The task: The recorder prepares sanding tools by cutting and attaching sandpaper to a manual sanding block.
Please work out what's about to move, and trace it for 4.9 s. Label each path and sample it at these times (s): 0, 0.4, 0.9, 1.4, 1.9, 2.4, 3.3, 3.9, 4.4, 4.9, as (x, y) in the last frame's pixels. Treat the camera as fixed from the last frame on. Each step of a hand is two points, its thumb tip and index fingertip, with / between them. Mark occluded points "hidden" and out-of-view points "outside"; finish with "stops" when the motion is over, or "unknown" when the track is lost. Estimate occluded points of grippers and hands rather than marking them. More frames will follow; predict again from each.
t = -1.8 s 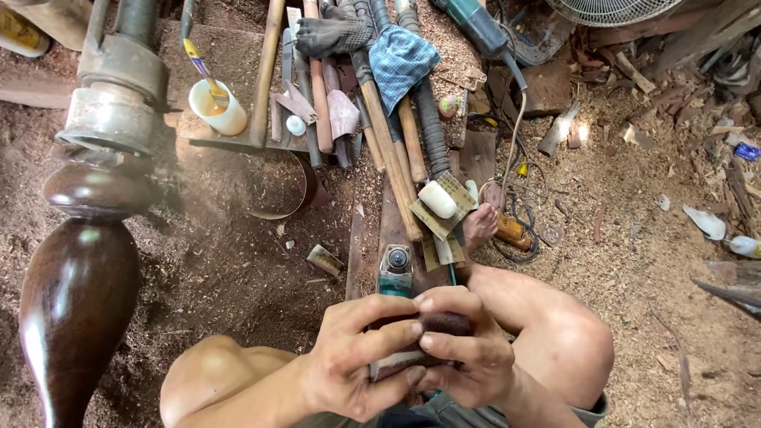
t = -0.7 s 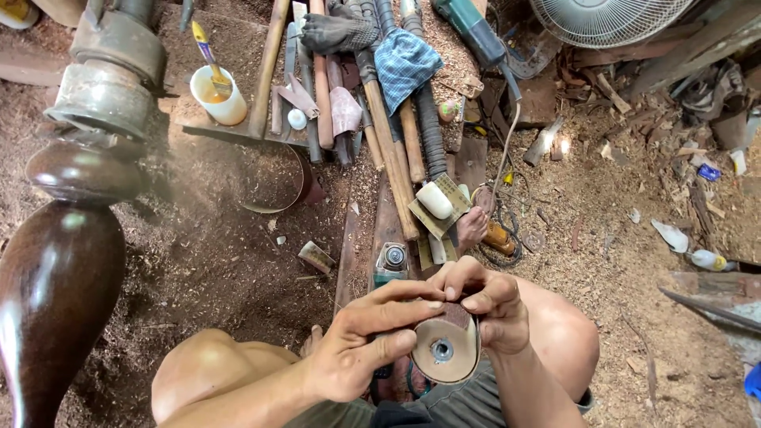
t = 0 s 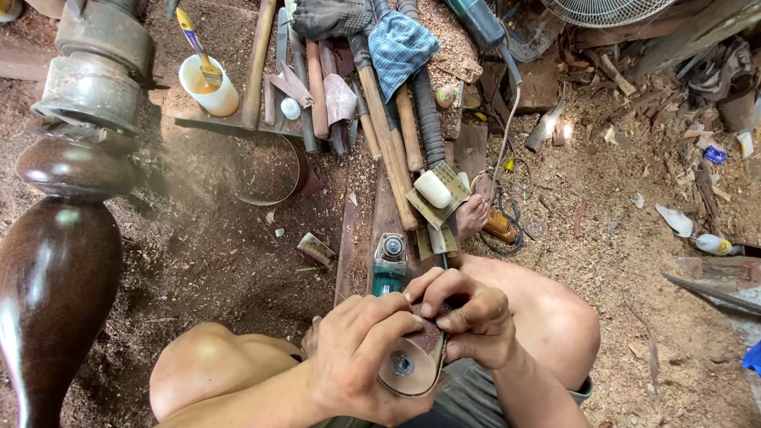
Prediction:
maroon sandpaper sheet: (424, 342) (424, 349) (401, 321) (396, 344) (399, 351) (394, 358) (393, 356) (398, 351) (408, 345) (402, 342)
white rounded sanding block: (404, 363) (404, 371) (376, 337) (377, 373) (378, 348) (371, 352) (364, 359) (373, 365) (384, 371) (372, 363)
left hand: (432, 377)/(415, 317) (436, 383)/(418, 327) (400, 364)/(400, 295) (396, 384)/(392, 345) (369, 374)/(369, 327) (365, 384)/(371, 329) (382, 399)/(381, 328) (388, 381)/(381, 332) (398, 374)/(390, 350) (390, 372)/(396, 334)
right hand: (454, 361)/(446, 334) (451, 364)/(445, 341) (417, 351)/(422, 328) (403, 397)/(417, 353) (433, 398)/(419, 343) (407, 364)/(407, 348) (403, 371)/(403, 353) (455, 360)/(416, 342) (399, 376)/(400, 361) (394, 388)/(401, 358)

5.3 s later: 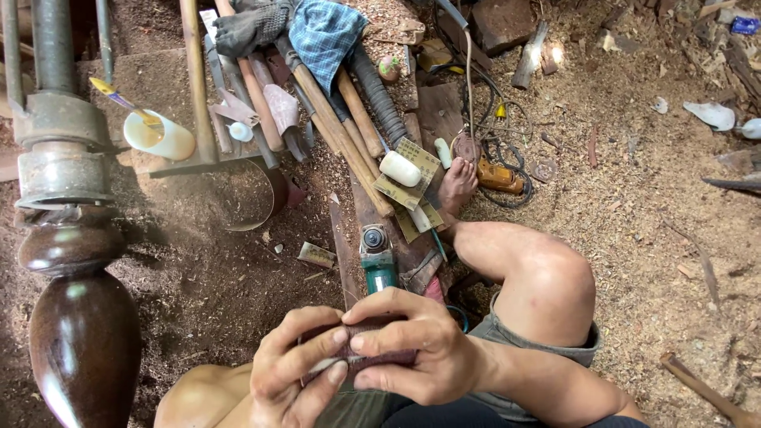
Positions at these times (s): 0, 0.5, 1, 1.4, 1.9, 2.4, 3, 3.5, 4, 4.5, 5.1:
maroon sandpaper sheet: (371, 340) (356, 338) (332, 389) (329, 418) (332, 421) (337, 369) (347, 369) (335, 359) (325, 329) (331, 342) (344, 349)
white rounded sanding block: (327, 364) (320, 331) (332, 389) (319, 391) (302, 394) (284, 397) hidden hidden (293, 357) (332, 360) (337, 371)
left hand: (343, 365)/(340, 333) (338, 349)/(335, 313) (274, 362)/(299, 337) (269, 386)/(291, 357) (268, 399)/(301, 369) (302, 396)/(295, 359) (361, 391)/(345, 362) (360, 386)/(346, 351) (317, 354)/(301, 321) (351, 364)/(336, 329) (365, 384)/(347, 351)
right hand: (362, 385)/(361, 350) (363, 387)/(349, 324) (294, 426)/(326, 347) outside/(322, 392) outside/(332, 394) outside/(344, 337) (352, 386)/(349, 355) (354, 385)/(349, 349) (356, 376)/(342, 311) (356, 359)/(347, 346) (360, 365)/(358, 365)

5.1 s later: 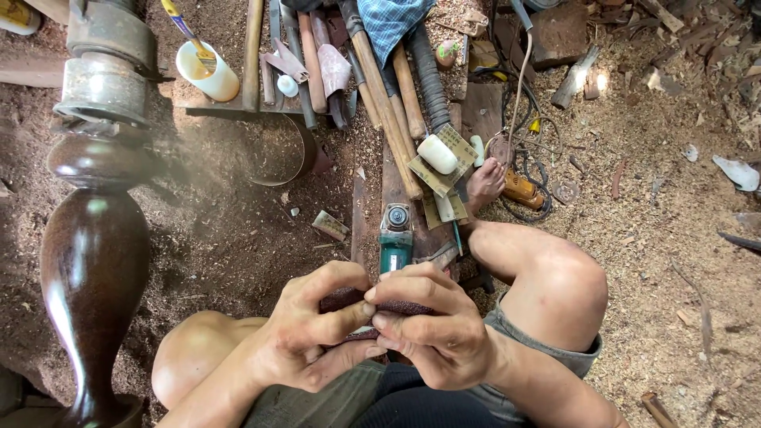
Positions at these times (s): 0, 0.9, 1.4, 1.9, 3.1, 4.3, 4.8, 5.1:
maroon sandpaper sheet: (371, 311) (364, 321) (341, 358) (167, 413) outside outside outside outside
white rounded sanding block: (360, 331) (331, 316) hidden hidden outside outside outside outside
teal pencil: (458, 238) (458, 238) (458, 238) hidden hidden hidden (515, 229) (452, 271)
left hand: (385, 350)/(376, 312) (361, 334)/(364, 298) (299, 360)/(318, 332) outside outside outside outside outside/(156, 426)
right hand: (382, 330)/(383, 329) (365, 359)/(368, 312) (352, 427)/(337, 336) (462, 226)/(470, 225) (443, 226)/(462, 226) (453, 223)/(460, 230) (497, 209)/(498, 201) (482, 157)/(489, 157)

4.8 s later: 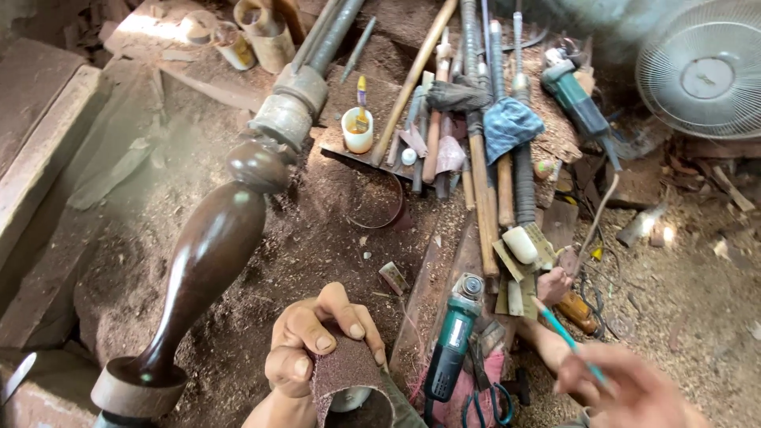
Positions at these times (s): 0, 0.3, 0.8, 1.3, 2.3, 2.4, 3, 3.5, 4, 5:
maroon sandpaper sheet: (354, 383) (380, 372) (387, 372) (396, 377) (393, 380) (389, 380) (379, 376) (379, 374) (383, 382) (407, 375)
white rounded sanding block: (348, 399) (388, 388) hidden hidden hidden hidden hidden hidden hidden hidden
teal pencil: (571, 344) (497, 365) (390, 395) (406, 397) (414, 421) (411, 424) (398, 417) (419, 398) (412, 422) (444, 397)
left hand: (301, 366)/(322, 346) (330, 358)/(349, 336) (342, 360)/(364, 342) (356, 365)/(373, 346) (356, 375)/(374, 352) (346, 371)/(363, 347) (338, 367)/(358, 344) (339, 367)/(358, 345) (338, 374)/(359, 352) (365, 366)/(383, 347)
right hand: (557, 318)/(559, 311) (548, 268)/(555, 270) (552, 270)/(556, 270) (550, 269)/(555, 269) outside outside outside (439, 423)/(438, 413) outside (453, 421)/(455, 419)

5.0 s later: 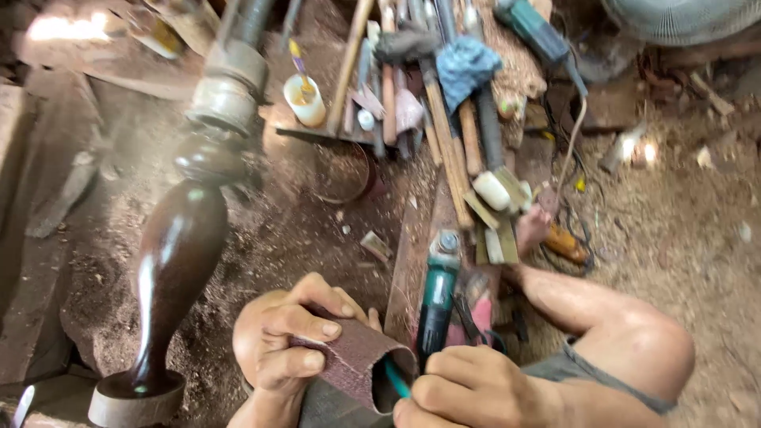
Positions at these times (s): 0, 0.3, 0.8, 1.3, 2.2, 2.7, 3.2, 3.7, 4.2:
maroon sandpaper sheet: (363, 363) (356, 347) (319, 357) (370, 321) (422, 311) (468, 269) (475, 269) (458, 270) (430, 287)
white rounded sanding block: hidden hidden (322, 325) (354, 305) (403, 284) (372, 229) (392, 252) (408, 270) (408, 270)
teal pencil: (397, 380) (380, 364) (509, 269) (501, 267) (489, 263) stops
left hand: (316, 363)/(332, 339) (315, 347)/(332, 323) (272, 334)/(310, 301) (310, 339)/(342, 265) (400, 309)/(376, 247) (372, 237)/(363, 224) (410, 271)/(393, 249) (399, 231)/(390, 209) (421, 282)/(408, 260)
right hand: (414, 400)/(413, 399) (423, 381)/(406, 375) (508, 247)/(504, 259) (477, 273)/(482, 265) (452, 341)/(439, 268) (501, 315)/(510, 231) (509, 307)/(520, 226) (501, 286)/(490, 254) (450, 267)/(462, 236)

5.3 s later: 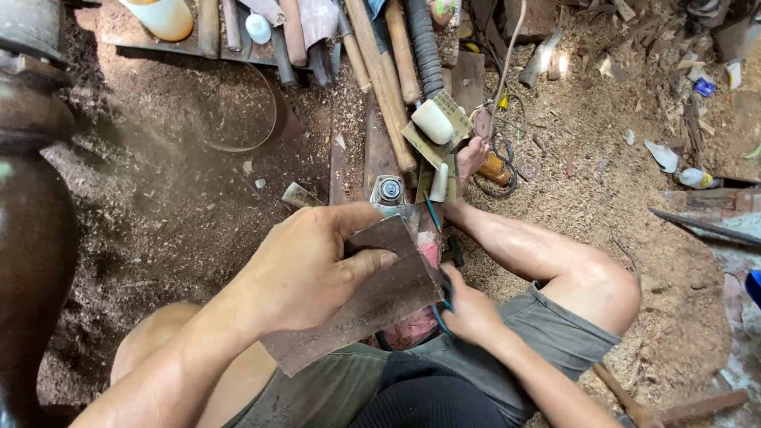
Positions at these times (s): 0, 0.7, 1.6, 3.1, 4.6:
maroon sandpaper sheet: (363, 297) (338, 301) (332, 315) (356, 322) (367, 274)
teal-handled scissors: (442, 297) (423, 311) (429, 322) (430, 329) (457, 226)
left hand: (385, 259)/(394, 230) (359, 268)/(356, 255) (351, 270)/(346, 256) (362, 286)/(355, 283) (364, 233)/(364, 211)
right hand: (441, 309)/(444, 273) (434, 354)/(381, 265) (437, 370)/(389, 274) (409, 324)/(393, 285) (413, 266)/(420, 228)

